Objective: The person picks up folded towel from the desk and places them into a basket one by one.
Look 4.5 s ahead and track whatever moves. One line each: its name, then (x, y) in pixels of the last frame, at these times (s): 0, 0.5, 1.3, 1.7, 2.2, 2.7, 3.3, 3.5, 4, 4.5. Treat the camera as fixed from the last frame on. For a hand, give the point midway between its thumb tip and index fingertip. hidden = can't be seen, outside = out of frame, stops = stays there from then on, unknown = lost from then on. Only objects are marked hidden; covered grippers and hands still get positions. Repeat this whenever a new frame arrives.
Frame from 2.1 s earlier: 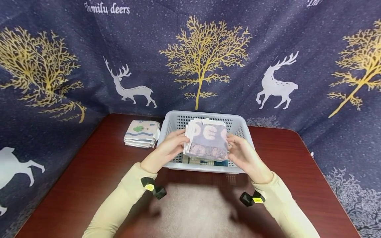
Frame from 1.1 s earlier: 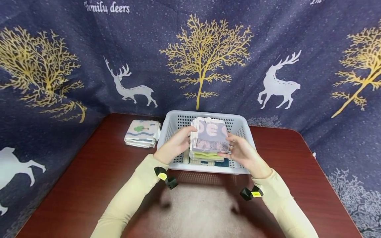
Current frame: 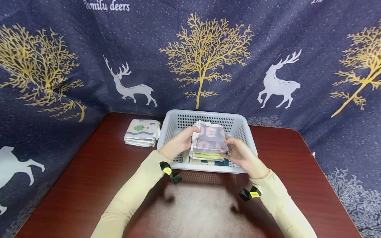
left hand: (200, 131) (196, 132) (192, 134) (183, 127) (148, 117) (134, 120) (140, 127) (145, 128) (149, 129) (151, 129)
right hand: (224, 139) (228, 139) (227, 143) (218, 157) (214, 164) (213, 168) stops

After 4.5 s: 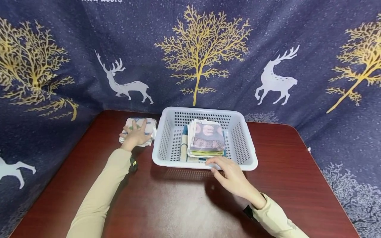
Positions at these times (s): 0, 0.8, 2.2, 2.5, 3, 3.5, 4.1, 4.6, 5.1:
folded white towel with green tree and blue stripes: (139, 131) (137, 143) (133, 158) (134, 160) (133, 165) (133, 166) (135, 170) (139, 175) (141, 177)
left hand: (147, 127) (144, 140) (142, 157) (143, 160) (143, 165) (144, 165) (145, 169) (150, 175) (152, 178)

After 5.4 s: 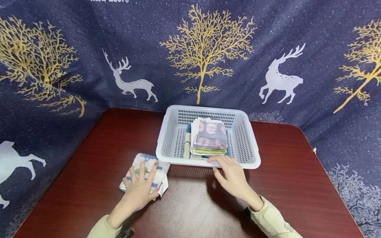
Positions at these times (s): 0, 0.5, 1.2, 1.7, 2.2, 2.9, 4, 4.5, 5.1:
folded white towel with green tree and blue stripes: (145, 174) (147, 176) (155, 184) (172, 204) (184, 211) (191, 209) (200, 209) (201, 209) (203, 209)
left hand: (157, 177) (154, 168) (151, 170) (164, 190) (174, 199) (178, 196) (183, 204) (183, 204) (187, 202)
right hand: (210, 165) (211, 166) (211, 165) (211, 165) (211, 165) (215, 170) (220, 197) (222, 195) (219, 198)

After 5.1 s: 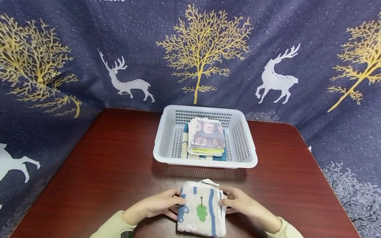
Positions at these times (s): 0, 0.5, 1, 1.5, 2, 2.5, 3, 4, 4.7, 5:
folded white towel with green tree and blue stripes: (201, 209) (201, 208) (197, 202) (200, 198) (203, 200) (203, 208) (204, 208) (205, 201) (207, 195) (207, 193)
left hand: (185, 202) (192, 202) (189, 197) (189, 193) (193, 195) (192, 202) (190, 199) (191, 191) (191, 189) (189, 185)
right hand: (217, 198) (213, 201) (215, 194) (217, 185) (212, 189) (211, 202) (213, 201) (214, 193) (218, 188) (218, 186)

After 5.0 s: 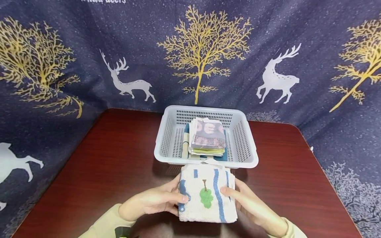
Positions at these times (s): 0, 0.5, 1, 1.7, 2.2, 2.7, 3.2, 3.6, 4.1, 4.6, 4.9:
folded white towel with green tree and blue stripes: (207, 193) (208, 187) (209, 179) (210, 170) (210, 166) (209, 160) (209, 152) (210, 147) (210, 140) (210, 137) (210, 137)
left hand: (189, 185) (189, 180) (189, 175) (194, 175) (191, 167) (190, 161) (191, 153) (188, 147) (188, 142) (191, 139) (190, 138)
right hand: (218, 186) (220, 181) (221, 176) (222, 170) (221, 167) (221, 160) (221, 152) (222, 147) (220, 143) (220, 141) (222, 138)

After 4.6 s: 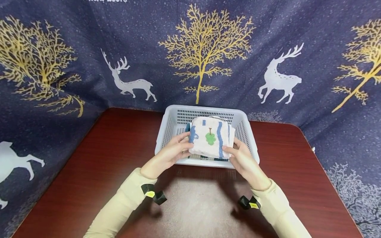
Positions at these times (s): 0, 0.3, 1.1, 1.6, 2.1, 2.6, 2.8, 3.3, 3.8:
folded white towel with green tree and blue stripes: (211, 138) (211, 137) (211, 130) (210, 127) (210, 125) (210, 125) stops
left hand: (192, 138) (191, 138) (191, 131) (191, 128) (191, 127) (192, 127) (192, 128) (192, 128) (190, 131)
right hand: (221, 141) (223, 138) (223, 136) (222, 135) (223, 133) (223, 133) (224, 133) (225, 133) (225, 137)

